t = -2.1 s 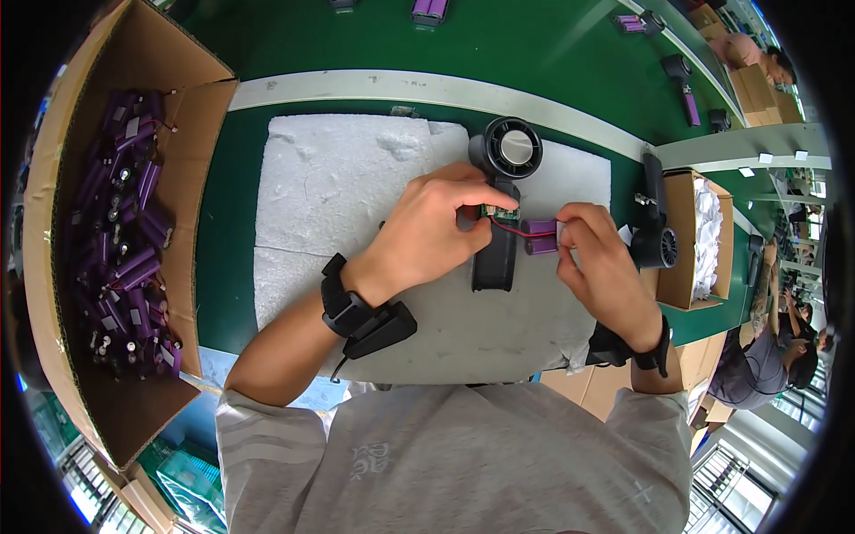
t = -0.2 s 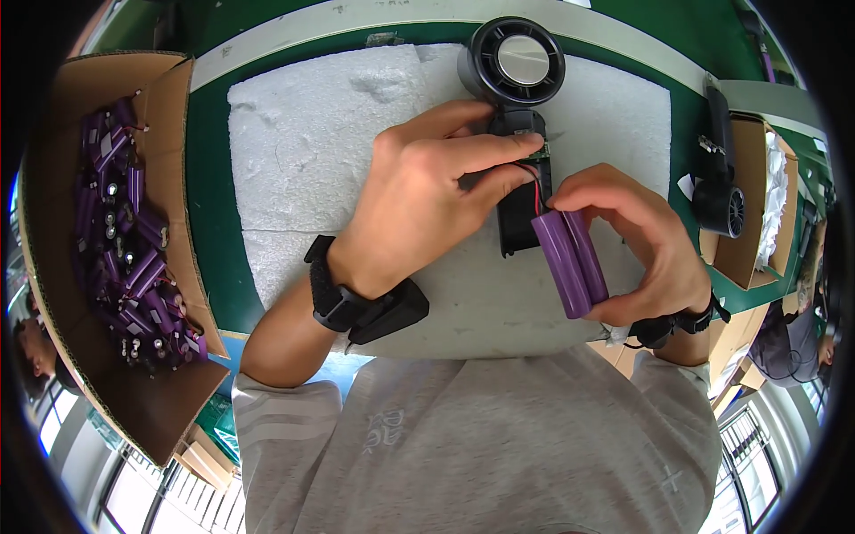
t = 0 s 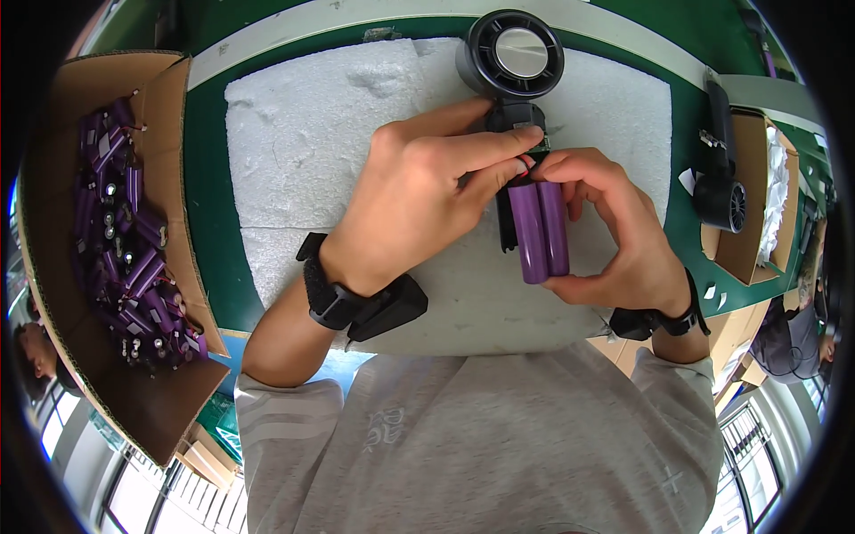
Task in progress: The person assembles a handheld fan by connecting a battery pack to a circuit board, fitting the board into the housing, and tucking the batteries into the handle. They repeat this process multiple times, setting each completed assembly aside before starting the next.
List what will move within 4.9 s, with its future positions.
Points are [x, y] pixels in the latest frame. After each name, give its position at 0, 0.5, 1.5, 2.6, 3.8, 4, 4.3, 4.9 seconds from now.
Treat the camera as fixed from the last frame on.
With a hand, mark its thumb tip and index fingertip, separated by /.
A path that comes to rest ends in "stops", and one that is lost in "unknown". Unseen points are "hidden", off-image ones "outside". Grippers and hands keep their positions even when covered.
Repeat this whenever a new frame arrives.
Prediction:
purple battery pack: [538, 231] [529, 217] [524, 203] [516, 212] hidden hidden hidden hidden
left hand: [504, 165]/[529, 132] [497, 162]/[533, 131] [505, 201]/[532, 132] [505, 199]/[529, 136] unknown
right hand: [552, 286]/[544, 181] [538, 256]/[537, 189] [540, 244]/[552, 208] [538, 251]/[520, 180] [601, 128]/[606, 98] [596, 140]/[602, 117] [598, 140]/[607, 115] [557, 194]/[578, 90]

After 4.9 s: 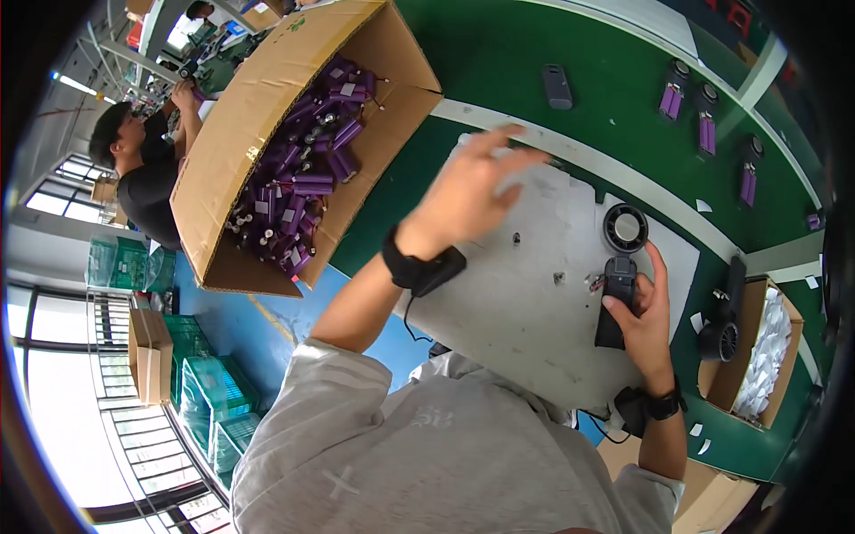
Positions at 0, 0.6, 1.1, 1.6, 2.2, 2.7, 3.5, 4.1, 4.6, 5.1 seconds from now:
purple battery pack: hidden hidden [675, 294] [633, 307] [635, 312] [629, 316] [640, 323] stops
small green circuit board: [594, 282] [594, 282] [591, 273] [596, 289] [605, 284] [599, 281] [605, 265] stops
left hand: [511, 190]/[538, 165] [364, 159]/[362, 146] [592, 298]/[616, 255] [590, 293]/[605, 279] [592, 287]/[610, 274] [583, 277]/[604, 279] [598, 292]/[605, 281] [589, 288]/[610, 277] [586, 284]/[613, 260] [589, 288]/[615, 265]
right hand: [610, 300]/[643, 240] [633, 287]/[654, 252] [659, 280]/[671, 260] [613, 294]/[625, 272] [609, 305]/[623, 275] [606, 307]/[616, 270] [612, 307]/[624, 289] [612, 298]/[618, 285] stops

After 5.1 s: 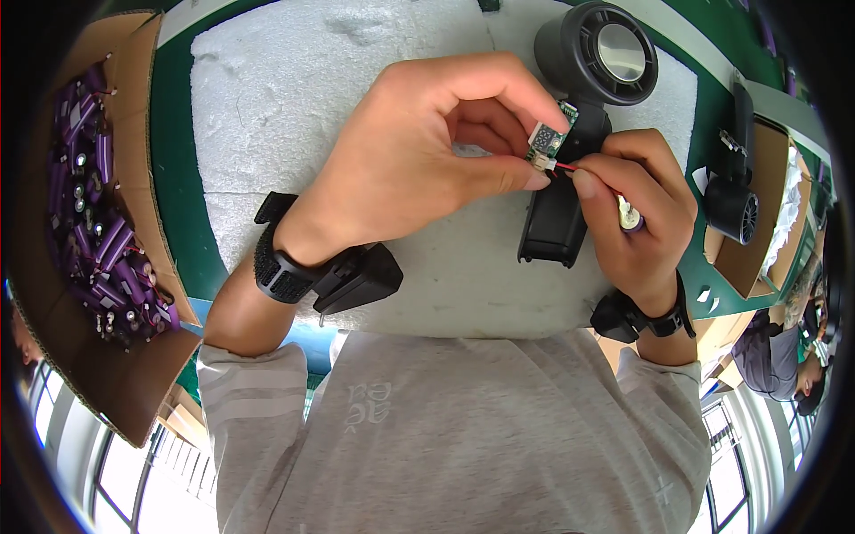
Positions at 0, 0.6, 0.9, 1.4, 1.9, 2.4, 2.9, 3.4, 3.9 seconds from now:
purple battery pack: [629, 216] [616, 209] [623, 203] [622, 197] [616, 196] [627, 199] [626, 199] [629, 196] [618, 200]
small green circuit board: [550, 136] [574, 151] [578, 149] [584, 147] [581, 149] [577, 142] [566, 152] [580, 144] [567, 141]
white adhesive backing paper: hidden [625, 210] [635, 204] [634, 200] [630, 201] [639, 203] [642, 204] [645, 199] hidden
left hand: [521, 177]/[563, 130] [522, 159]/[578, 128] [528, 152]/[582, 125] [523, 156]/[569, 138] [520, 156]/[565, 141] [527, 168]/[579, 123] [531, 168]/[583, 123] [541, 158]/[578, 121] [539, 157]/[582, 116]
right hand: [568, 175]/[578, 166] [565, 180]/[592, 131] [565, 171]/[596, 130] [565, 164]/[593, 121] [564, 164]/[588, 126] [582, 155]/[600, 130] [578, 166]/[588, 140] [584, 151]/[595, 127] [579, 152]/[595, 134]

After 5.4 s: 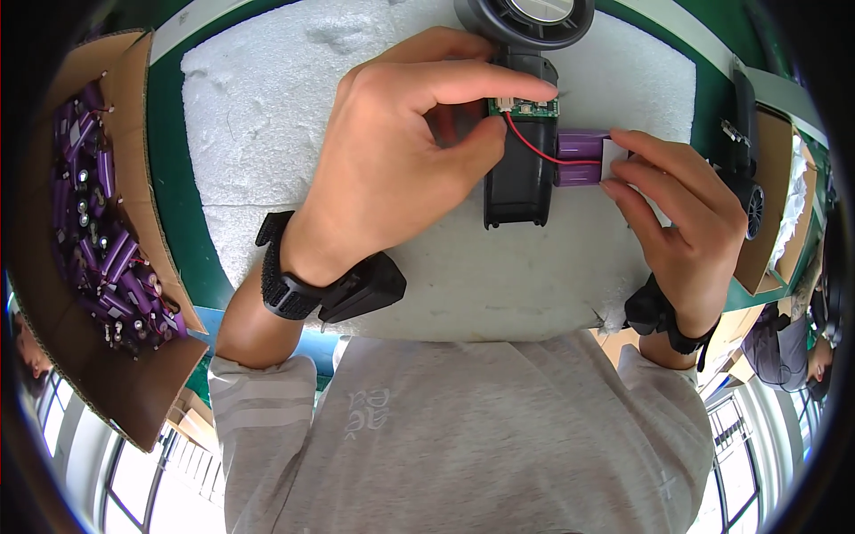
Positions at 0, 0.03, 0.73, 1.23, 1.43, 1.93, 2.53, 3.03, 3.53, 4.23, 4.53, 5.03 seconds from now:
black handheld fan: [522, 93] [521, 93] [519, 97] [525, 89] [522, 96] [515, 90] [521, 93] [491, 90] [487, 97] [505, 93] stops
purple battery pack: [593, 158] [590, 157] [587, 158] [594, 155] [592, 159] [592, 157] [598, 159] [564, 192] [587, 228] [526, 208] [512, 194] [510, 182]
small green circuit board: [524, 107] [521, 107] [520, 109] [525, 111] [523, 116] [518, 106] [522, 109] [493, 102] [495, 120] [518, 115] [516, 116] [511, 117]
white adhesive backing paper: [613, 159] [610, 158] [600, 162] [617, 154] [627, 164] [627, 183] hidden hidden hidden hidden hidden hidden
left hand: [469, 123]/[535, 92] [469, 123]/[535, 92] [470, 128]/[538, 100] [479, 131]/[543, 104] [480, 132]/[538, 105] [483, 121]/[530, 93] [489, 129]/[537, 99] [458, 123]/[502, 88] [462, 136]/[496, 95] [487, 140]/[516, 95] [487, 136]/[522, 92] [475, 132]/[534, 94]
right hand: [618, 182]/[628, 166] [619, 183]/[628, 167] [622, 185]/[625, 170] [617, 191]/[625, 182] [603, 190]/[610, 188] [624, 178]/[631, 170] [672, 39]/[681, 35] [560, 212]/[541, 142] [583, 310]/[529, 169] [529, 260]/[530, 144] [514, 231]/[517, 157] [524, 230]/[517, 171]

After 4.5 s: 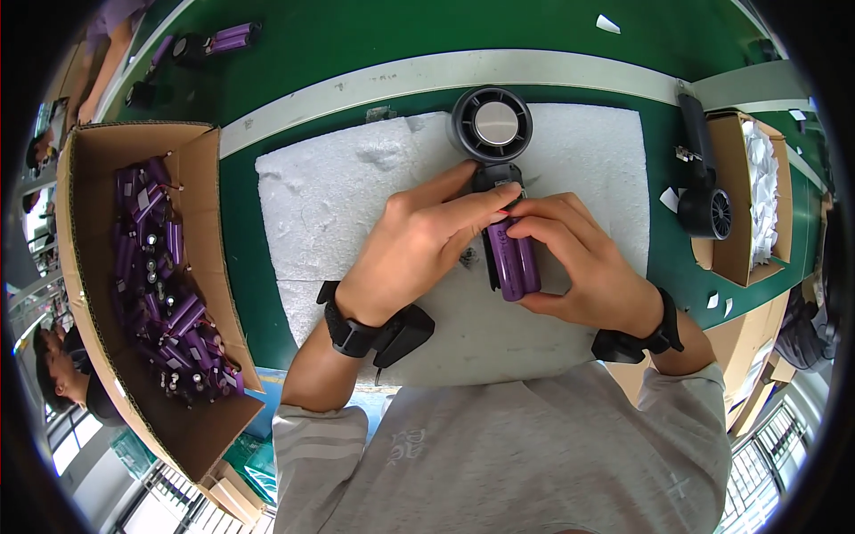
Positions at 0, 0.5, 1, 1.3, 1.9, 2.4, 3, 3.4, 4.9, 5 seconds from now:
black handheld fan: [500, 187] [497, 187] [493, 189] [492, 185] [497, 195] [492, 183] [502, 191] [499, 184] outside outside
purple battery pack: [514, 259] [511, 251] [505, 250] [501, 248] [506, 257] [503, 245] [510, 251] [501, 248] outside outside
left hand: [491, 219]/[509, 184] [483, 218]/[517, 183] [504, 244]/[514, 186] [502, 248]/[515, 187] [500, 246]/[510, 189] [496, 246]/[512, 187] [496, 244]/[509, 185] [506, 225]/[519, 157] [198, 204]/[182, 186] [202, 203]/[186, 186]
right hand: [523, 289]/[512, 231] [531, 287]/[515, 241] [525, 275]/[525, 234] [521, 271]/[518, 224] [517, 282]/[517, 232] [515, 281]/[514, 218] [516, 280]/[504, 219] [519, 267]/[511, 206] [684, 216]/[708, 171] [687, 212]/[716, 166]

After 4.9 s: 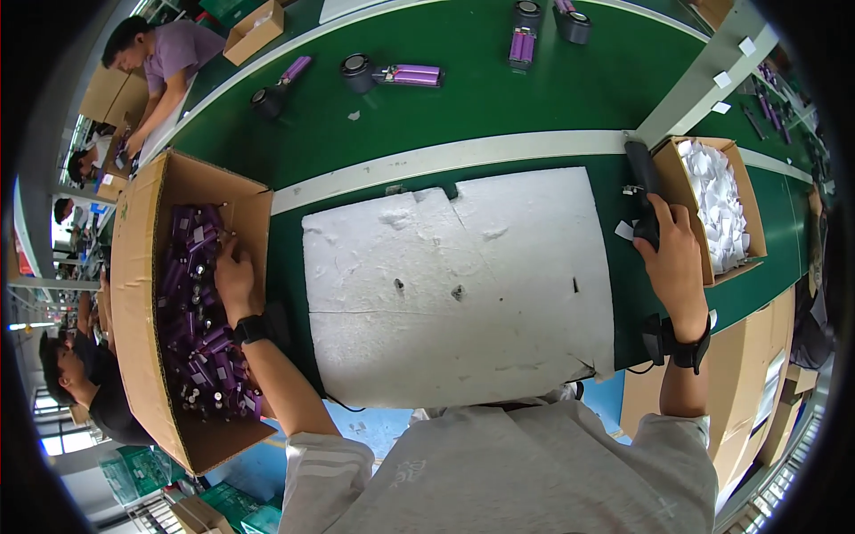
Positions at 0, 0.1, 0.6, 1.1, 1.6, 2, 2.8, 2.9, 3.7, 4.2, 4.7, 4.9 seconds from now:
black handheld fan: [645, 196] [650, 195] [569, 237] [521, 258] [517, 259] [515, 258] [519, 243] [517, 243] [518, 245] [519, 244] [515, 250] [514, 250]
purple battery pack: hidden hidden hidden hidden [227, 240] [550, 251] [541, 283] [542, 283] [542, 290] [547, 285] [568, 260] [569, 267]
small green circuit board: [632, 191] [635, 189] [580, 251] [500, 279] [495, 278] [494, 273] [494, 266] [495, 264] [500, 260] [500, 262] [495, 274] [493, 274]
left hand: [242, 254]/[229, 236] [245, 254]/[233, 237] [236, 260]/[219, 246] [240, 254]/[233, 248] [208, 239]/[213, 234] [511, 279]/[498, 249] [501, 273]/[503, 259] [500, 273]/[505, 259] [475, 276]/[499, 270] [499, 280]/[509, 259] [497, 286]/[504, 273] [494, 285]/[504, 271]
right hand: [646, 245]/[658, 200] [646, 240]/[661, 192] [635, 186]/[605, 140] [499, 221]/[504, 170] [528, 262]/[533, 195] [524, 271]/[533, 246] [524, 270]/[525, 263] [523, 269]/[524, 261] [529, 283]/[518, 268] [521, 277]/[522, 263] [534, 274]/[539, 251] [533, 271]/[533, 249]

